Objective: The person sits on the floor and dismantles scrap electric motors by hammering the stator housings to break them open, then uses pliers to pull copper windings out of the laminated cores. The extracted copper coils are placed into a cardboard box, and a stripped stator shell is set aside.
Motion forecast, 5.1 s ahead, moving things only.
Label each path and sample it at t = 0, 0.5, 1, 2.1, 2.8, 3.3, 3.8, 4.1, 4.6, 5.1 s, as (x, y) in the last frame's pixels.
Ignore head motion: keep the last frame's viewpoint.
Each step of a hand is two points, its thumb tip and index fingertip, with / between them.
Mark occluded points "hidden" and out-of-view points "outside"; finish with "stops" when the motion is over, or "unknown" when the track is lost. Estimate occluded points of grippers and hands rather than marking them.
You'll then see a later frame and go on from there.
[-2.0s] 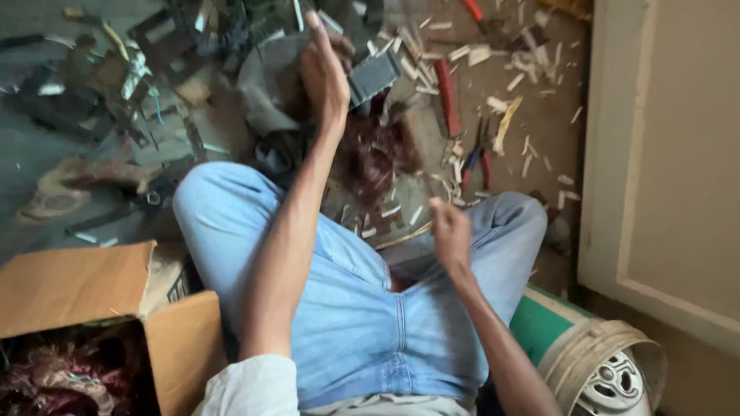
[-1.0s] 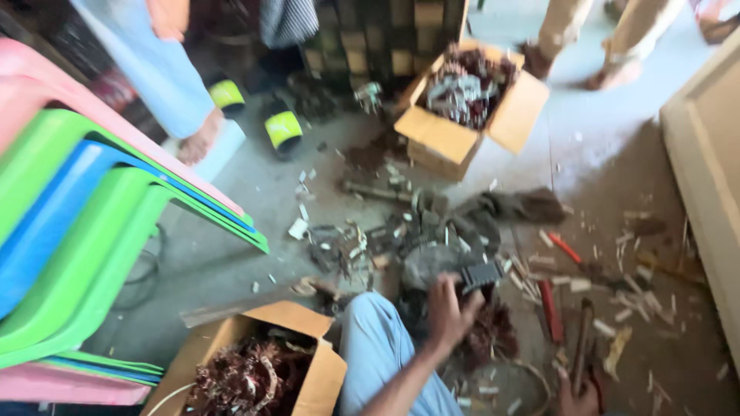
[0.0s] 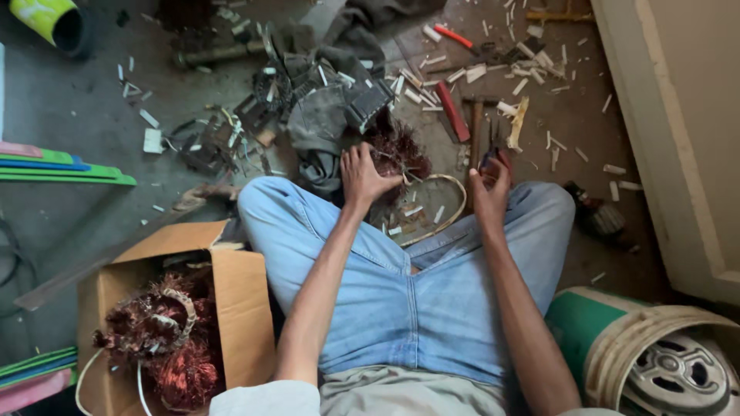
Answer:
dark laminated stator core: (369, 102) (369, 102) (369, 102) (369, 102) (383, 132) (382, 134) (391, 122) (392, 120) (388, 108) (378, 110)
copper winding bundle with cream lead wire: (395, 153) (394, 155) (400, 156) (386, 159) (407, 200) (397, 214) (387, 207) (402, 241) (437, 240) (443, 227)
left hand: (404, 176)/(369, 142) (391, 163)/(370, 153) (415, 182)/(394, 140) (402, 158)/(394, 145) (418, 210)/(401, 176) (399, 181)/(381, 167) (401, 91)/(381, 107) (397, 86)/(375, 98) (372, 67)/(368, 79) (383, 219)/(414, 201)
right hand: (469, 161)/(489, 147) (546, 168)/(489, 153) (450, 177)/(458, 162) (433, 190)/(446, 193) (448, 150)/(398, 184) (382, 154)/(370, 170) (388, 144)/(376, 165) (404, 172)/(403, 195) (470, 170)/(464, 192) (511, 154)/(496, 183)

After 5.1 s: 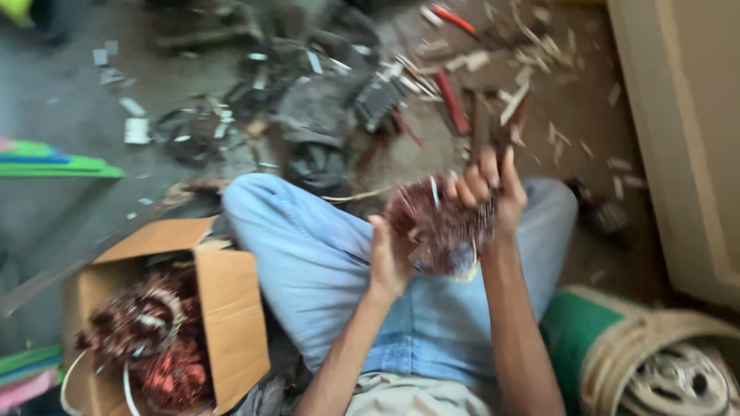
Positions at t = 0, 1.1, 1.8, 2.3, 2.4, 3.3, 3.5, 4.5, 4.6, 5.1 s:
copper winding bundle with cream lead wire: (439, 225) (398, 208) (365, 217) (353, 240) (345, 240) (364, 242) (356, 245) (34, 380) (58, 366) (143, 312)
left hand: (378, 217)/(411, 198) (339, 206)/(366, 198) (295, 230)/(316, 209) (276, 246)/(302, 217) (251, 250)/(268, 226) (243, 270)/(258, 254) (237, 266)/(255, 248) (37, 333)/outside (69, 322)/outside (174, 294)/(99, 285)
right hand: (514, 151)/(497, 183) (446, 192)/(441, 186) (424, 211)/(422, 193) (441, 200)/(433, 185) (446, 197)/(436, 185) (477, 189)/(483, 171) (534, 169)/(493, 163) (472, 275)/(395, 229) (444, 288)/(372, 244) (412, 253)/(375, 222)

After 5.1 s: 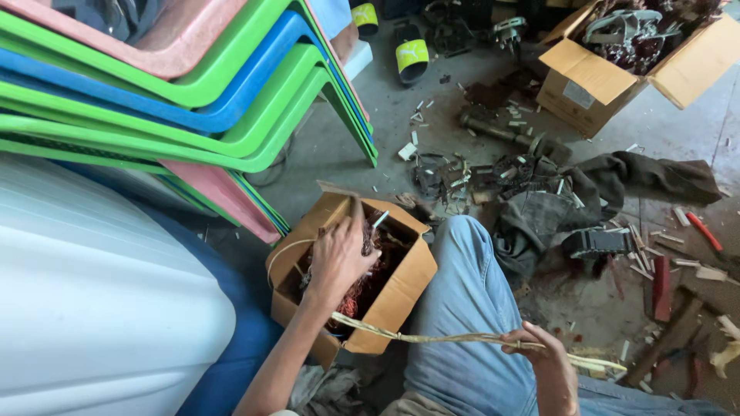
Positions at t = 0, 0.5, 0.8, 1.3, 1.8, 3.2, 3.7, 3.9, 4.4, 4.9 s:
copper winding bundle with cream lead wire: (353, 248) (357, 241) (359, 245) (344, 248) (314, 274) (375, 313) (392, 362) (396, 365) (366, 335) (330, 281)
left hand: (379, 254)/(357, 216) (371, 241)/(354, 219) (381, 250)/(363, 225) (368, 234)/(351, 209) (343, 261)/(322, 231) (387, 300)/(386, 289) (404, 309)/(397, 306) (408, 312)/(394, 301) (385, 313)/(379, 287) (343, 290)/(335, 244)
right hand: (556, 373)/(527, 327) (525, 352)/(513, 316) (523, 337)/(510, 303) (578, 403)/(536, 331) (537, 386)/(504, 323) (535, 380)/(516, 344) (524, 331)/(515, 316) (509, 330)/(517, 317) (487, 341)/(492, 327) (499, 344)/(478, 328)

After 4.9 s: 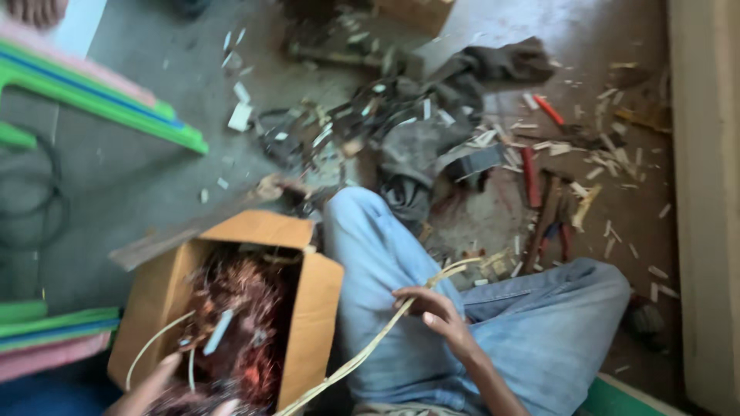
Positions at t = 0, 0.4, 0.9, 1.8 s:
copper winding bundle with cream lead wire: (208, 376) (203, 363) (101, 386) outside
left hand: (232, 390)/(185, 342) (154, 343)/(106, 299) (81, 305)/(59, 269) outside
right hand: (427, 317)/(398, 297) (456, 310)/(402, 295) (489, 306)/(425, 284) (631, 296)/(574, 250)

